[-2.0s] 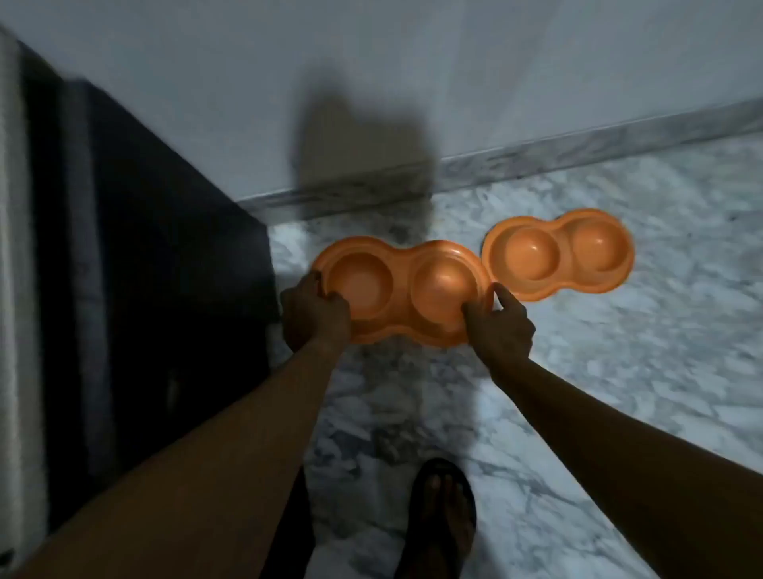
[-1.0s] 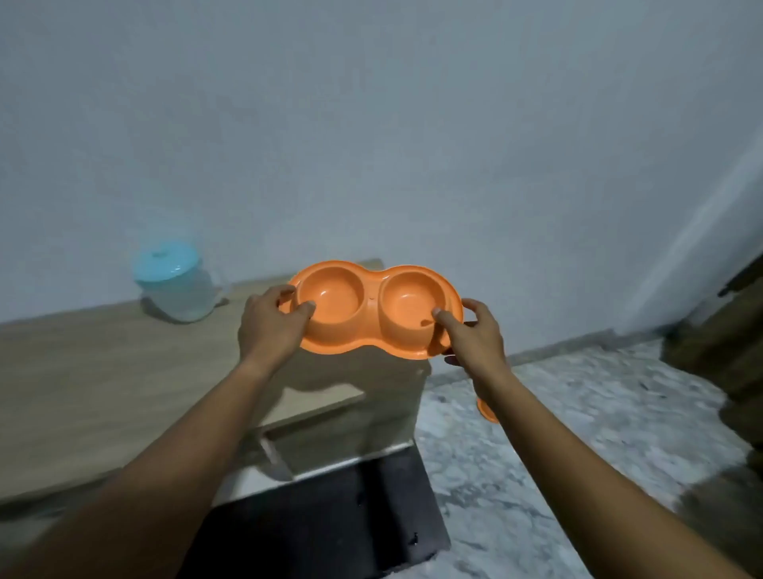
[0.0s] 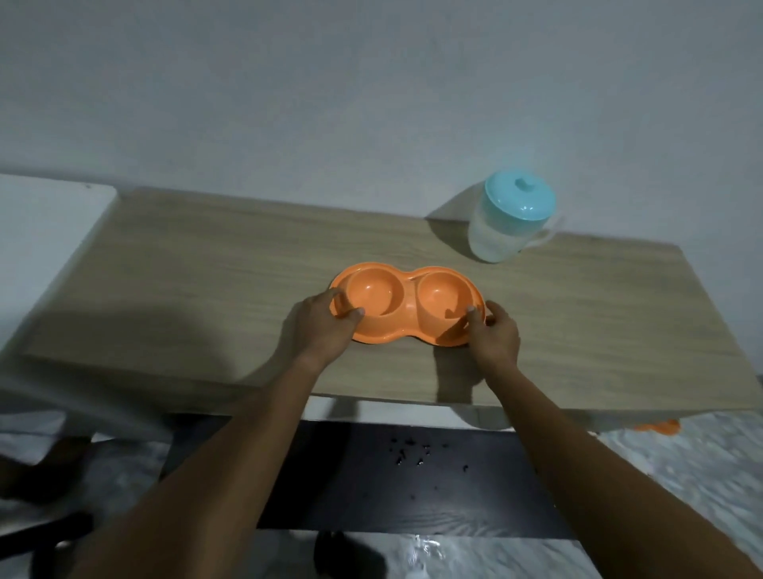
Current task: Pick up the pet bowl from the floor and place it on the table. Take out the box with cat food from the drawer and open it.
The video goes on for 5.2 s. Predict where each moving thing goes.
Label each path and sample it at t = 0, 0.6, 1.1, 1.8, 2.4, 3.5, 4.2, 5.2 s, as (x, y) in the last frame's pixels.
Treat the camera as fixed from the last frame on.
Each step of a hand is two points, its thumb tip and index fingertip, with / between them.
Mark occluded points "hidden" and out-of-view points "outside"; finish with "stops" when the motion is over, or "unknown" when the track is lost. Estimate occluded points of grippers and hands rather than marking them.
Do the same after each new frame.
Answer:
clear plastic cat food box: hidden hidden hidden (329, 472) (249, 303) (264, 274) (273, 268) (267, 260)
clear box lid with blue seal: hidden hidden hidden (329, 464) (249, 291) (265, 263) (274, 261) (249, 328)
left hand: (361, 307)/(343, 291) (318, 458)/(305, 435) (307, 394)/(312, 394) (287, 467)/(270, 485) (209, 283)/(212, 289) (237, 255)/(232, 240) (275, 238)/(277, 252) (218, 346)/(227, 338)
right hand: (471, 304)/(483, 304) (379, 460)/(379, 458) (373, 391)/(367, 387) (367, 489)/(380, 469) (297, 299)/(299, 305) (268, 287)/(283, 304) (273, 284)/(271, 295) (282, 327)/(299, 315)

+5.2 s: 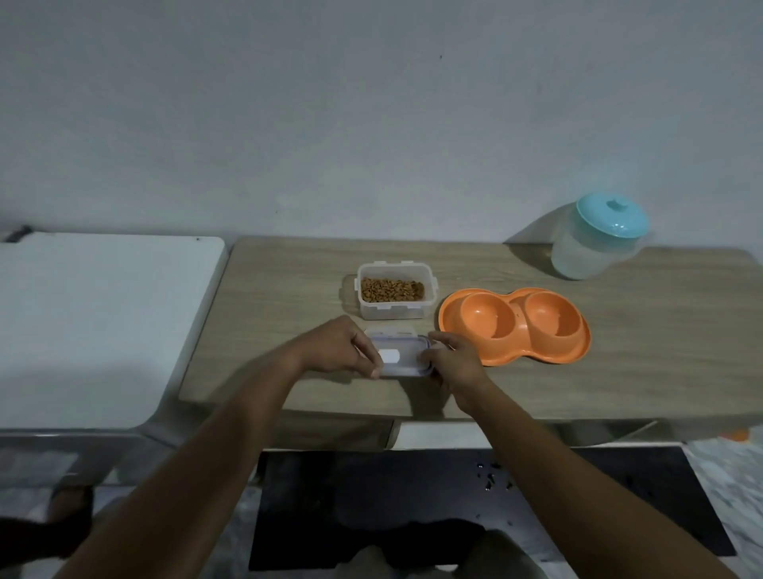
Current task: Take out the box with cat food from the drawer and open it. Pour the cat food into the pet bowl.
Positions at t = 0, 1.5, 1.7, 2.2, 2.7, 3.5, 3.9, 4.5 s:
clear plastic cat food box: (395, 291) (552, 283) (558, 277) (547, 273) stops
left hand: (379, 374)/(383, 366) (507, 348)/(490, 299) (516, 360)/(475, 305) (496, 358)/(464, 311) stops
right hand: (419, 353)/(425, 340) (590, 291)/(600, 274) (591, 282)/(610, 254) (570, 280)/(588, 248) (554, 287)/(571, 252) (555, 289)/(573, 254) (549, 292)/(566, 254) (568, 280)/(585, 258)

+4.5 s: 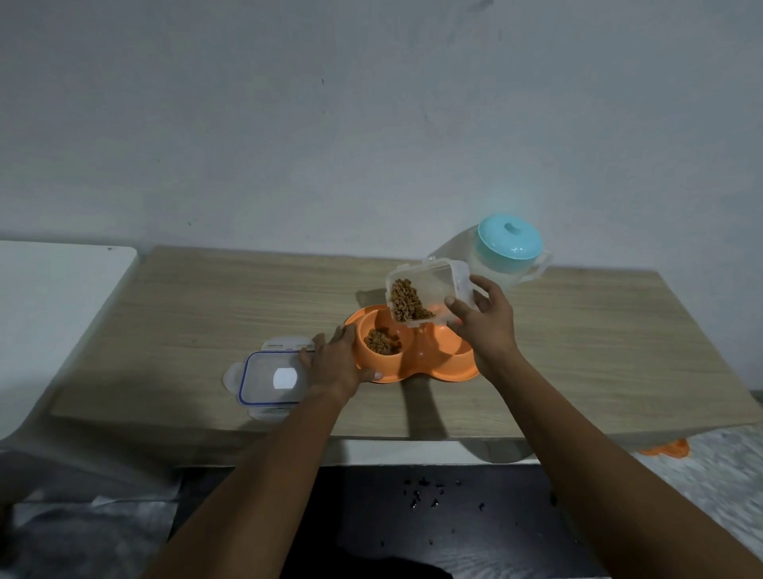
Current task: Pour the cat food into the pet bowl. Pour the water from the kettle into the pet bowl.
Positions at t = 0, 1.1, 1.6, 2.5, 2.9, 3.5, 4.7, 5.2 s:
clear plastic cat food box: (428, 293) (363, 273) stops
water pitcher with blue lid: (505, 252) (505, 252) (505, 252) (506, 258) (534, 271) (556, 320) (563, 341) (573, 341)
left hand: (384, 375)/(359, 325) (380, 370)/(353, 318) (419, 359)/(374, 303) (444, 360)/(417, 311) stops
right hand: (447, 300)/(467, 279) (390, 270)/(401, 272) (471, 305)/(476, 298) (525, 243)/(522, 259) (558, 254)/(555, 271) (579, 290)/(577, 319) (566, 307)/(582, 332) (576, 305)/(592, 332)

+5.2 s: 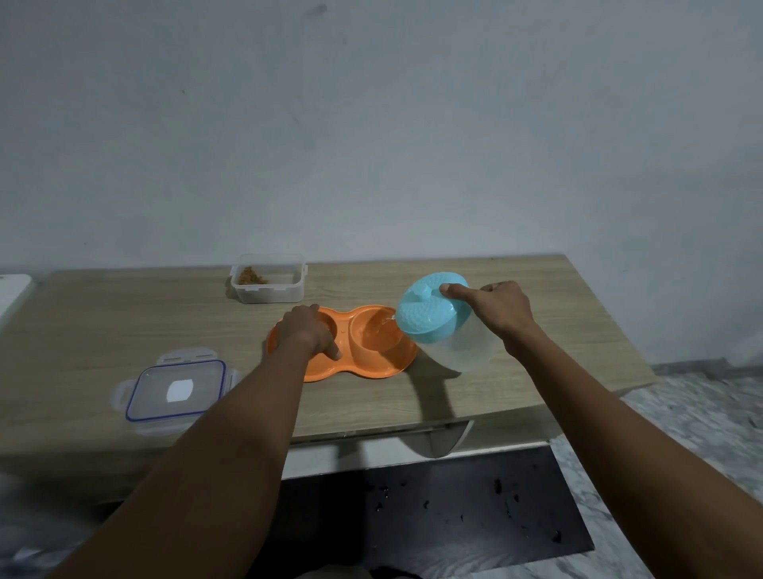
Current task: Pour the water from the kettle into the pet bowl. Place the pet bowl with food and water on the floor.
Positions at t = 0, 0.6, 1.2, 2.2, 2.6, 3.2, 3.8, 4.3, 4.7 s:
orange double pet bowl: (343, 341) (343, 341) (343, 341) (343, 341) (343, 341) (348, 344) (350, 344) (508, 320) (760, 349)
water pitcher with blue lid: (445, 320) (447, 317) (451, 312) (370, 251) (367, 249) stops
left hand: (341, 357)/(313, 303) (340, 358)/(312, 304) (342, 358)/(313, 305) (345, 355)/(314, 302) (342, 356)/(312, 303) (295, 329)/(286, 323) (284, 331)/(289, 326) (454, 296)/(445, 283) (714, 320)/(691, 300)
right hand: (444, 286)/(465, 310) (447, 281)/(472, 307) (454, 278)/(481, 304) (387, 230)/(400, 250) (386, 224)/(396, 246) (399, 325)/(412, 333) (406, 340)/(418, 340) (591, 332)/(587, 328) outside

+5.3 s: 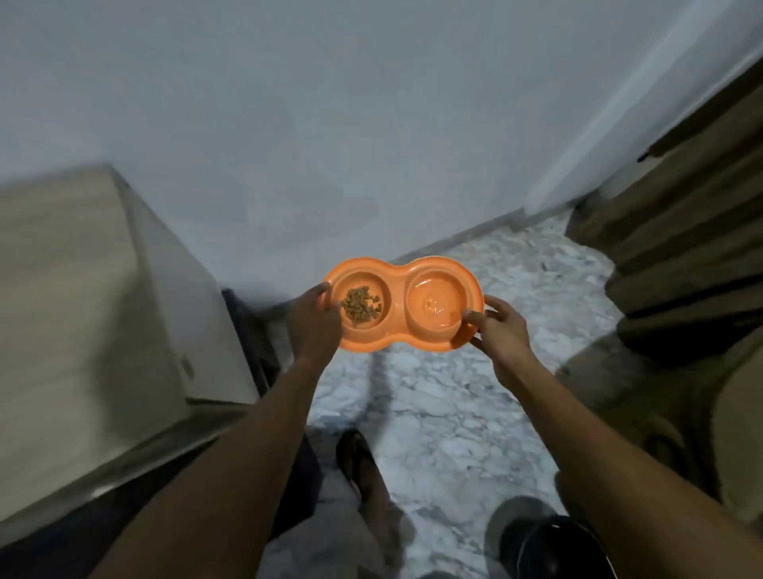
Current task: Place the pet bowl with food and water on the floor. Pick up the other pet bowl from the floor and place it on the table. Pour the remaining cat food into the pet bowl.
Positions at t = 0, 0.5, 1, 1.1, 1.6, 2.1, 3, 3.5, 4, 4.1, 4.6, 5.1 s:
orange double pet bowl: (398, 304) (339, 326) (328, 338) (328, 337) (337, 337) (337, 337) (337, 337) (337, 337) hidden hidden hidden hidden
orange double pet bowl: (401, 314) (401, 314) (401, 314) (401, 314) (403, 307) (406, 298) outside outside outside outside outside outside
left hand: (337, 302)/(334, 290) (306, 336)/(304, 330) (311, 339)/(297, 339) (319, 335)/(303, 334) (387, 313)/(369, 311) (383, 303)/(368, 294) outside unknown
right hand: (465, 313)/(475, 298) (370, 323)/(371, 317) (354, 330)/(357, 325) (356, 327)/(362, 320) (422, 301)/(434, 299) (431, 302)/(437, 304) (201, 302)/(230, 299) outside outside outside outside outside

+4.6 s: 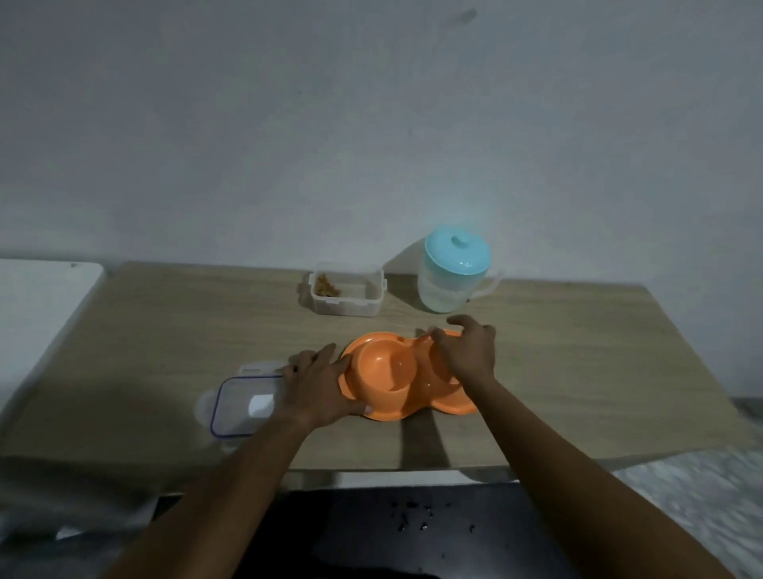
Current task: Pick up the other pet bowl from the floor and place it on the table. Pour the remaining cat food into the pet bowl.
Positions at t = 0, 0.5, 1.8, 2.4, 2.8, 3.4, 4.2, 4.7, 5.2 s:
clear plastic cat food box: (348, 290) (348, 288) (465, 328) (458, 317) (436, 325) (428, 333) stops
left hand: (374, 412)/(353, 352) (355, 399)/(350, 346) (395, 425)/(374, 348) (391, 419)/(365, 342) stops
right hand: (430, 327)/(447, 321) (369, 279)/(382, 296) (493, 334)/(492, 332) (483, 330)/(495, 306) (445, 341)/(465, 305) (436, 351)/(453, 309) (444, 349)/(458, 309) stops

